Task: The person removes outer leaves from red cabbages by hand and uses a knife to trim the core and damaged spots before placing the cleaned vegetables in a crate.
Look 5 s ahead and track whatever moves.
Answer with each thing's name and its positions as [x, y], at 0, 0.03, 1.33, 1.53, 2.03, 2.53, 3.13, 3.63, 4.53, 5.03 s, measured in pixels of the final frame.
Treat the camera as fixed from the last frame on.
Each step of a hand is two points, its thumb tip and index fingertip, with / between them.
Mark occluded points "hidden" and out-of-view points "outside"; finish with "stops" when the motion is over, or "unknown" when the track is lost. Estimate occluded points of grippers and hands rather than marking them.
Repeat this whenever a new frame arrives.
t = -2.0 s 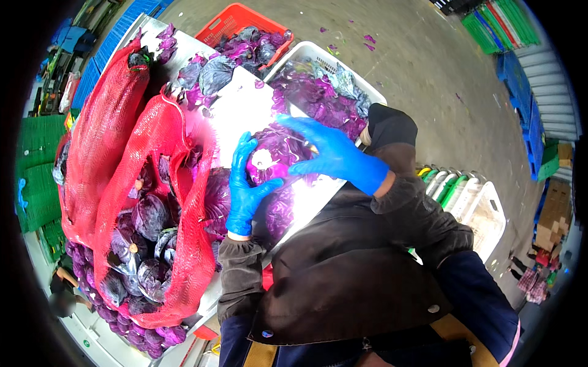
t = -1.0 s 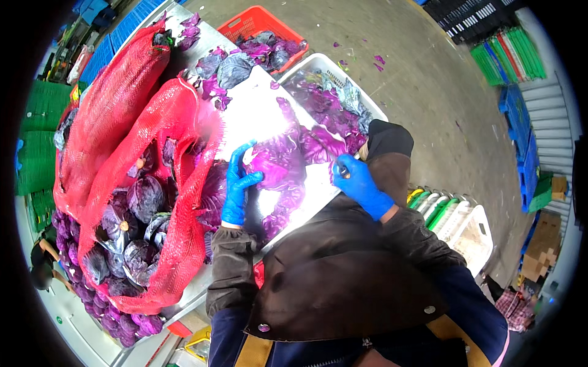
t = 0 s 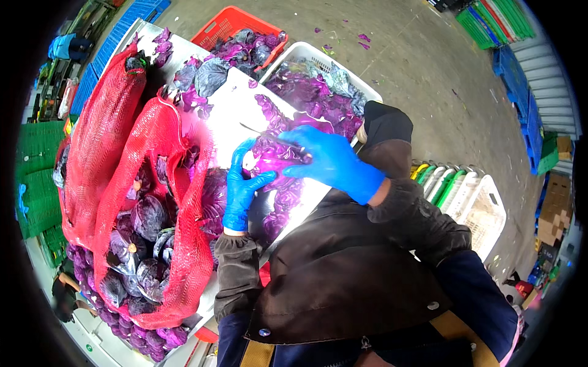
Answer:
red cabbage with crinkled leaves: [277, 160] [277, 159] [271, 160] [271, 160] [270, 159] [267, 167] [260, 157] [263, 156] [263, 161] [266, 150]
small knife: [276, 139] [273, 139] [291, 143] [265, 152] [312, 123] [289, 142] [280, 119] [290, 120] [280, 135] [274, 145]
left hand: [275, 176]/[255, 141] [275, 176]/[255, 142] [268, 173]/[248, 140] [269, 173]/[248, 140] [268, 180]/[245, 144] [273, 188]/[251, 165] [279, 182]/[230, 150] [272, 183]/[229, 148] [253, 188]/[222, 151] [286, 152]/[248, 134]
right hand: [290, 167]/[289, 136] [286, 169]/[284, 138] [304, 158]/[292, 133] [282, 167]/[271, 145] [301, 141]/[305, 126] [295, 171]/[288, 148] [278, 140]/[287, 136] [284, 132]/[286, 124] [273, 157]/[270, 130] [288, 153]/[284, 121]

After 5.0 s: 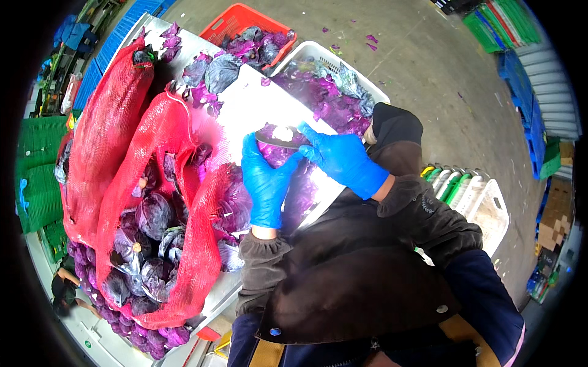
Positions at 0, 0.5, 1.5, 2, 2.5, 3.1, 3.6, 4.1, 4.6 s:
red cabbage with crinkled leaves: [279, 150] [278, 148] [271, 159] [269, 160] [264, 166] [273, 164] [268, 164] [273, 164] [267, 166]
small knife: [288, 144] [281, 145] [288, 140] [278, 141] [313, 146] [268, 146] [308, 179] [290, 149] [277, 179]
left hand: [300, 152]/[261, 132] [296, 153]/[258, 135] [282, 173]/[244, 153] [278, 172]/[244, 147] [264, 184]/[236, 158] [283, 175]/[252, 143] [277, 173]/[247, 144] [285, 176]/[255, 145] [284, 177]/[254, 145]
right hand: [302, 153]/[299, 120] [300, 153]/[293, 126] [283, 165]/[273, 132] [283, 163]/[269, 144] [309, 166]/[298, 146] [277, 162]/[268, 147] [318, 183]/[313, 174] [287, 172]/[282, 137] [300, 175]/[285, 164]

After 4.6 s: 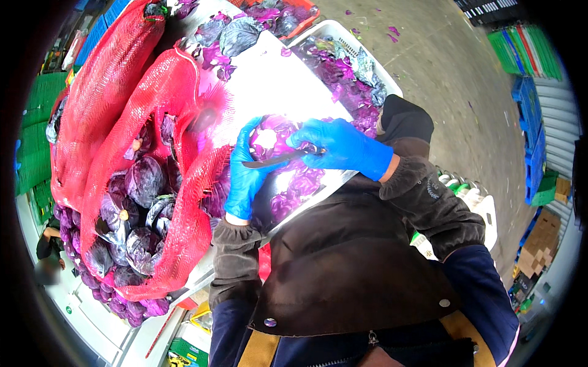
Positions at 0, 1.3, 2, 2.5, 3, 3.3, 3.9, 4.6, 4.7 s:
red cabbage with crinkled leaves: [275, 143] [277, 159] [274, 150] [249, 159] [244, 177] [253, 172] [280, 180] [172, 250] [165, 259]
small knife: [284, 158] [301, 125] [319, 122] [314, 72] [290, 107] [293, 146] [300, 124] [248, 223] [243, 220]
left hand: [291, 157]/[263, 117] [293, 185]/[269, 141] [283, 170]/[258, 132] [220, 174]/[241, 143] [256, 184]/[234, 162] [212, 178]/[238, 152] [297, 187]/[292, 160] [210, 226]/[191, 210] [205, 233]/[185, 219]
right hand: [309, 158]/[295, 144] [298, 139]/[299, 133] [316, 141]/[322, 131] [317, 104]/[326, 66] [284, 150]/[280, 133] [279, 173]/[282, 142] [296, 145]/[296, 138] [267, 239]/[264, 231] [261, 230]/[262, 225]

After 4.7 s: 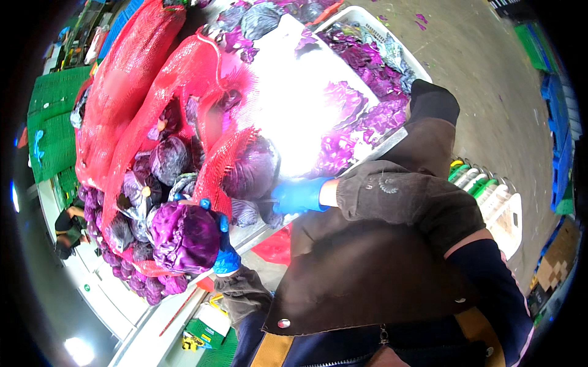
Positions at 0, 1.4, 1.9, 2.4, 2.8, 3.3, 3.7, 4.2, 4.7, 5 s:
small knife: [265, 201] [327, 95] [348, 99] [319, 98] [322, 108] [318, 105] [319, 109] [325, 118] [326, 114] [304, 110]
round dark red cabbage: hidden hidden [163, 165] [172, 163] [178, 162] [190, 138] [178, 135] [287, 130] [281, 110] [274, 115]
left hand: [227, 213]/[208, 199] [118, 276]/[121, 263] [95, 216]/[104, 205] [152, 117]/[146, 124] [161, 131]/[171, 135] [200, 105]/[208, 102] [185, 146]/[155, 135] [285, 156]/[275, 146] [285, 115]/[250, 96] [271, 123]/[244, 106]
right hand: [281, 212]/[283, 207] [318, 111]/[315, 102] [338, 108]/[333, 100] [315, 118]/[311, 114] [317, 121]/[313, 119] [314, 117]/[311, 116] [313, 120]/[310, 118] [311, 137]/[316, 122] [321, 121]/[324, 115] [311, 125]/[317, 121]

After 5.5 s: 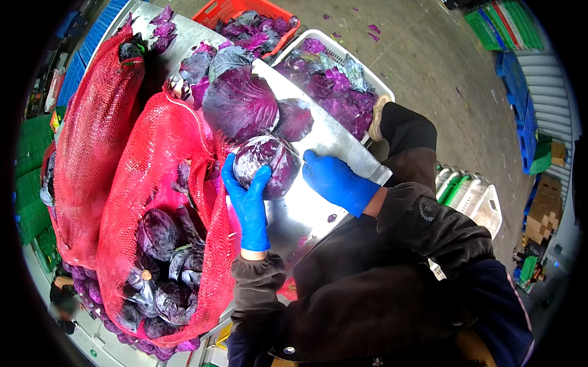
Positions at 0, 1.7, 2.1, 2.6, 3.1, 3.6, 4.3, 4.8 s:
small knife: [296, 154] [305, 138] [311, 150] [287, 173] [302, 108] [311, 162] [295, 134] [286, 162]
round dark red cabbage: [266, 167] [292, 184] [266, 186] [290, 193] [293, 199] [287, 183] [293, 189] [297, 191]
left hand: [267, 169]/[234, 154] [302, 198]/[262, 170] [267, 186]/[232, 175] [311, 198]/[256, 170] [304, 217]/[261, 182] [306, 191]/[251, 168] [318, 200]/[261, 182] [308, 204]/[263, 175]
right hand: [305, 169]/[308, 161] [307, 155]/[312, 145] [305, 160]/[306, 152] [304, 190]/[294, 156] [313, 123]/[314, 118] [301, 183]/[302, 146] [296, 142]/[297, 133] [300, 185]/[302, 157]

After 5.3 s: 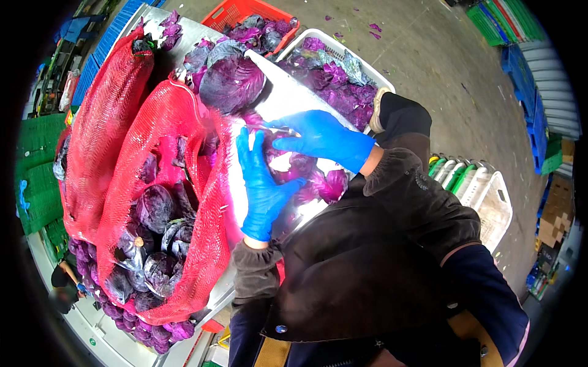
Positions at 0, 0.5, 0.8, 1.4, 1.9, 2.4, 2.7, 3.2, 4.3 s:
small knife: [271, 128] [284, 132] [278, 133] [313, 118] [316, 116] [253, 171] [296, 88] [282, 112] [327, 122]
round dark red cabbage: [287, 162] [281, 144] [280, 143] [282, 161] [283, 168] [285, 168] [290, 170] [284, 164] [280, 172]
left hand: [301, 178]/[257, 138] [306, 151]/[255, 130] [310, 153]/[265, 129] [302, 178]/[253, 145] [301, 188]/[260, 150] [306, 182]/[258, 131] [307, 189]/[258, 150] [301, 183]/[247, 149] [291, 184]/[265, 149]
right hand: [277, 145]/[275, 122] [300, 148]/[301, 112] [299, 138]/[297, 113] [302, 129]/[302, 105] [304, 125]/[311, 116] [282, 163]/[280, 147] [299, 111]/[303, 100] [281, 131]/[284, 125] [323, 132]/[318, 112]

